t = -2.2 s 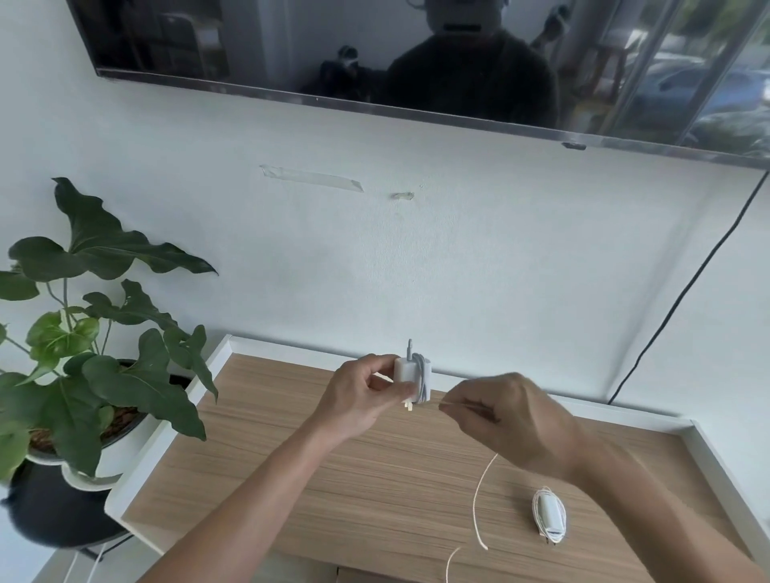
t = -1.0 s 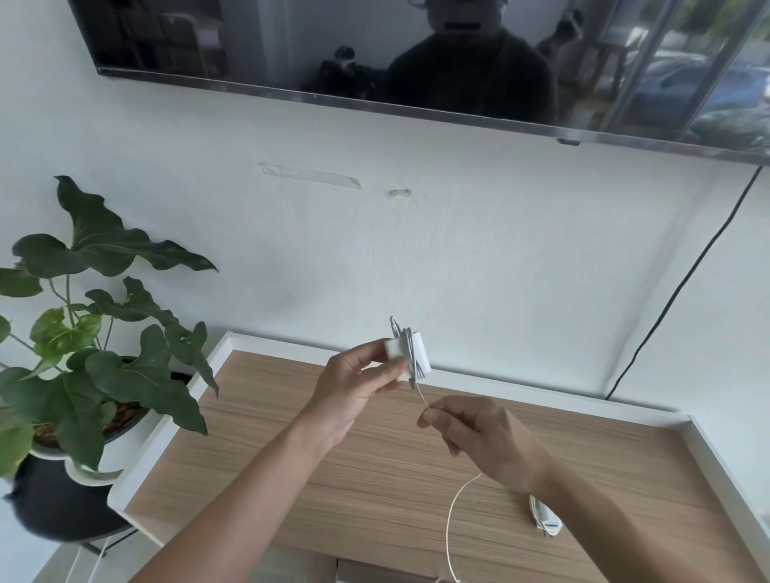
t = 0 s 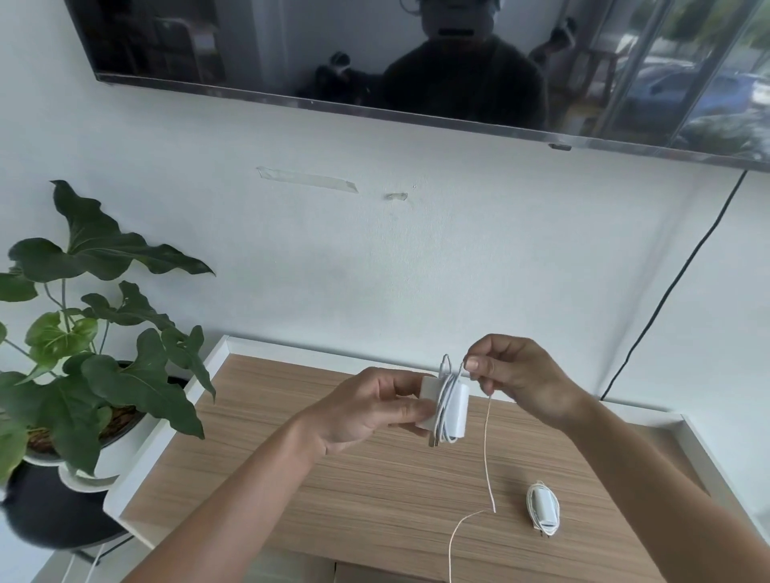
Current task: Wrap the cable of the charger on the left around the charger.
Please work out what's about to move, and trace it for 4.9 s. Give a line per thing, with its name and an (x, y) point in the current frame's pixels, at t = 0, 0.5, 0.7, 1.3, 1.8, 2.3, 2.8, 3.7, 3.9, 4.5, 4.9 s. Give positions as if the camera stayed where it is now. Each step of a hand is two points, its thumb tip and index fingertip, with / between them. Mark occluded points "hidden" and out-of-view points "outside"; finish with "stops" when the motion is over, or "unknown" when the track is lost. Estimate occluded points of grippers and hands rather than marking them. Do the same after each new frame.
white charger with cable: (444, 406) (406, 353) (403, 360) (422, 390) (438, 404) (411, 356) (402, 382) (430, 390) (414, 372) (398, 399) (433, 431)
left hand: (433, 406)/(448, 399) (399, 362)/(412, 353) (400, 367)/(407, 360) (421, 389)/(428, 383) (423, 404)/(439, 403) (404, 364)/(416, 367) (403, 379)/(409, 377) (419, 391)/(438, 385) (404, 377)/(418, 374) (401, 398)/(403, 396) (426, 429)/(432, 419)
right hand: (460, 367)/(468, 369) (427, 412)/(421, 432) (429, 420)/(424, 439) (456, 388)/(454, 390) (444, 371)/(453, 369) (425, 406)/(420, 430) (437, 411)/(435, 428) (438, 395)/(437, 415) (428, 419)/(425, 441) (439, 423)/(449, 441) (443, 377)/(440, 390)

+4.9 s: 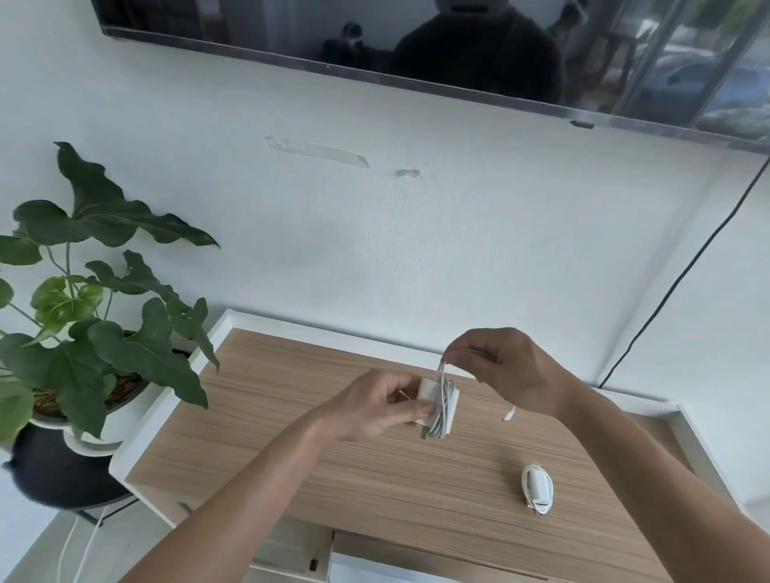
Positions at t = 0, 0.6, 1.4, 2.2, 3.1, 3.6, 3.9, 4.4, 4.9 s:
white charger with cable: (438, 406) (445, 374) (436, 357) (432, 348) (432, 342) (422, 338) (424, 337) (426, 338) (429, 348)
left hand: (431, 404)/(436, 396) (433, 383)/(448, 377) (428, 362)/(434, 354) (432, 357)/(428, 344) (430, 352)/(425, 334) (423, 348)/(421, 337) (425, 347)/(423, 336) (424, 345)/(426, 336) (430, 363)/(427, 342)
right hand: (451, 354)/(447, 367) (452, 392)/(448, 414) (454, 397)/(449, 418) (456, 386)/(471, 392) (462, 354)/(450, 358) (454, 358)/(440, 331) (458, 357)/(443, 338) (456, 355)/(441, 341) (449, 357)/(451, 342)

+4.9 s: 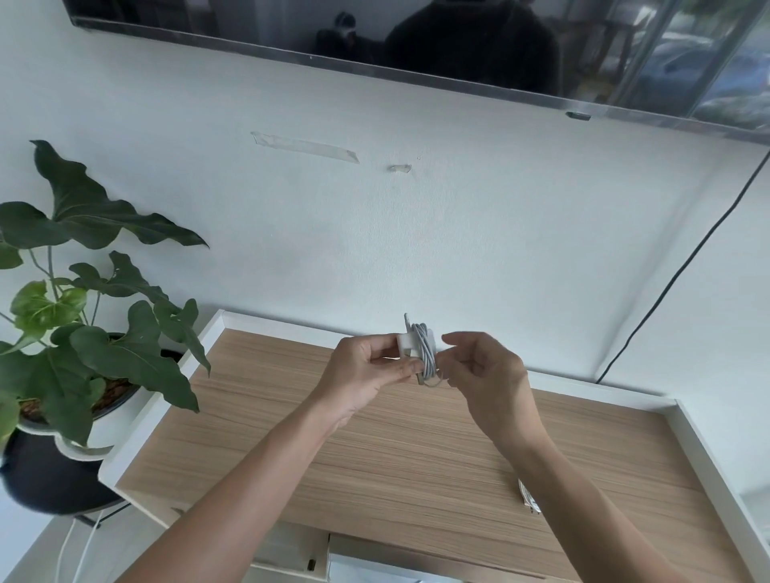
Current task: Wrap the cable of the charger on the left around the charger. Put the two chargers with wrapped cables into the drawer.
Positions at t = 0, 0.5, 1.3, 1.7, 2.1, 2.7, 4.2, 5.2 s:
white charger with cable: (421, 351) (423, 361) (422, 374) (420, 429) (417, 488) stops
white drawer with wooden front: (421, 558) (421, 558) (421, 558) (421, 558) hidden hidden hidden (406, 582)
left hand: (422, 367)/(420, 345) (419, 368)/(419, 339) (412, 359)/(421, 351) (415, 418)/(419, 409) (412, 481)/(411, 472) (421, 489)/(417, 475) (321, 525)/(347, 537) (348, 578)/(361, 579)
right hand: (442, 360)/(443, 344) (451, 360)/(446, 342) (436, 403)/(431, 358) (436, 452)/(428, 414) (416, 505)/(414, 482) (423, 519)/(418, 501) (449, 483)/(457, 456) (447, 482)/(457, 456)

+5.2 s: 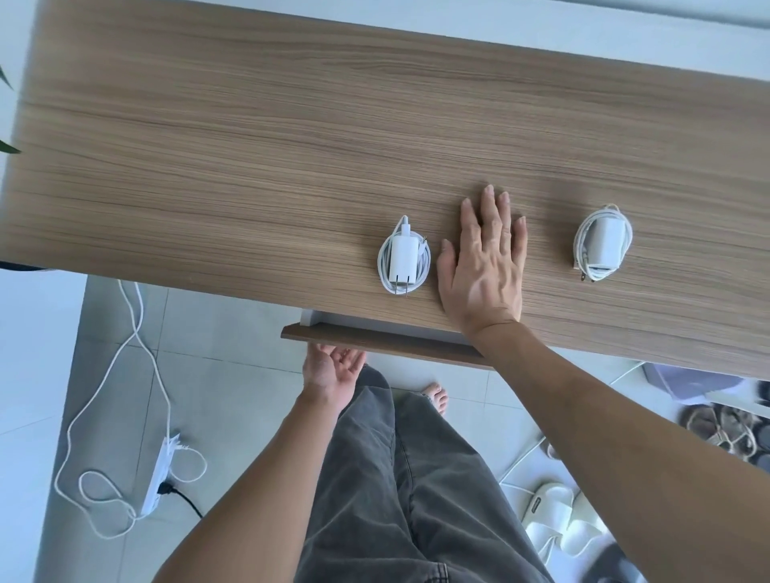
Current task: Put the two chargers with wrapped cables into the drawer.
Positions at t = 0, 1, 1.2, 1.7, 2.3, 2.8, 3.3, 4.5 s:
white charger with cable: (404, 258) (404, 258) (404, 258) (404, 258) (404, 258) (406, 262) (405, 259) (400, 408)
white charger with coiled cable: (603, 243) (603, 243) (603, 243) (603, 243) (603, 243) (603, 243) (605, 247) (491, 425)
white drawer with wooden front: (397, 337) (427, 346) (424, 349) (419, 367) (419, 379) stops
left hand: (331, 331)/(349, 330) (382, 358)/(367, 341) (390, 346)/(364, 353) (374, 369)/(357, 386) (374, 392)/(363, 403) (417, 287)/(402, 251) (415, 291)/(415, 233) (397, 420)/(395, 372)
right hand: (453, 241)/(476, 201) (460, 374)/(464, 362) (466, 363)/(474, 365) (465, 396)/(475, 412) (465, 421)/(472, 434) (580, 315)/(595, 299) (585, 275)/(615, 211) (466, 428)/(478, 383)

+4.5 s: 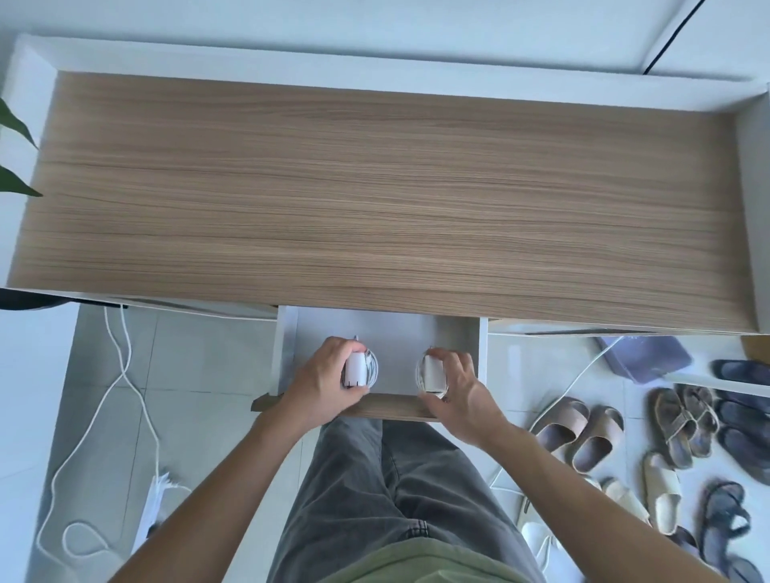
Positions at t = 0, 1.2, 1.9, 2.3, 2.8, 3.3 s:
white charger with cable: (359, 368) (348, 356) (346, 375) (346, 375) hidden hidden
white charger with coiled cable: (432, 374) (401, 361) (401, 361) (401, 361) hidden hidden
white drawer with wooden front: (381, 361) (381, 361) (379, 357) (383, 347) (391, 324) (393, 319)
left hand: (364, 394)/(360, 353) (364, 382)/(351, 339) (338, 406)/(341, 392) (336, 384)/(338, 307) (319, 334)/(337, 282) (307, 315)/(337, 268)
right hand: (422, 393)/(430, 356) (421, 387)/(434, 371) (435, 419)/(436, 404) (451, 381)/(428, 324) (460, 343)/(455, 289) (478, 316)/(456, 292)

